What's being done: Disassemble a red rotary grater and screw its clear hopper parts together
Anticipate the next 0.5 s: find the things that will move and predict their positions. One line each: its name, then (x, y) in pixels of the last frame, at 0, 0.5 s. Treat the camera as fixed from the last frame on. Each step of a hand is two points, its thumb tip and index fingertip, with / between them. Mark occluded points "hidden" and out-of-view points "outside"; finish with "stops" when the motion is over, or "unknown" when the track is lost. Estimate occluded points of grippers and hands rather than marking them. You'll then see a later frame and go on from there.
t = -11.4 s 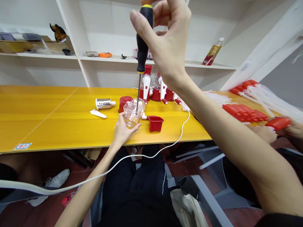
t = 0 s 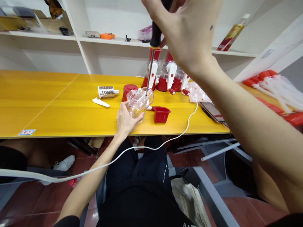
black and yellow screwdriver: (155, 40) (145, 40)

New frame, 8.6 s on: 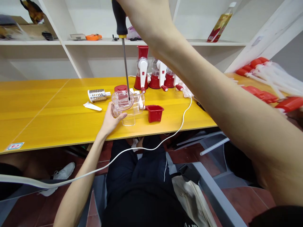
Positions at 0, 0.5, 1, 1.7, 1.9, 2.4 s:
black and yellow screwdriver: hidden (132, 31) (129, 32) (128, 31) (129, 31) (124, 28)
left hand: (127, 114)/(121, 102) (119, 109)/(118, 104) (118, 109)/(118, 104) (121, 110)/(118, 103) (122, 111)/(118, 103) (123, 112)/(119, 103)

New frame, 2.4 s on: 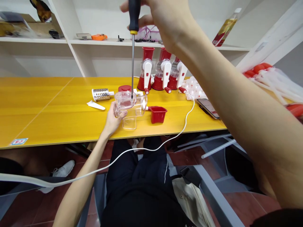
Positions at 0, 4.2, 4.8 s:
left hand: (127, 111)/(123, 103) (135, 113)/(123, 93) (135, 113)/(123, 94)

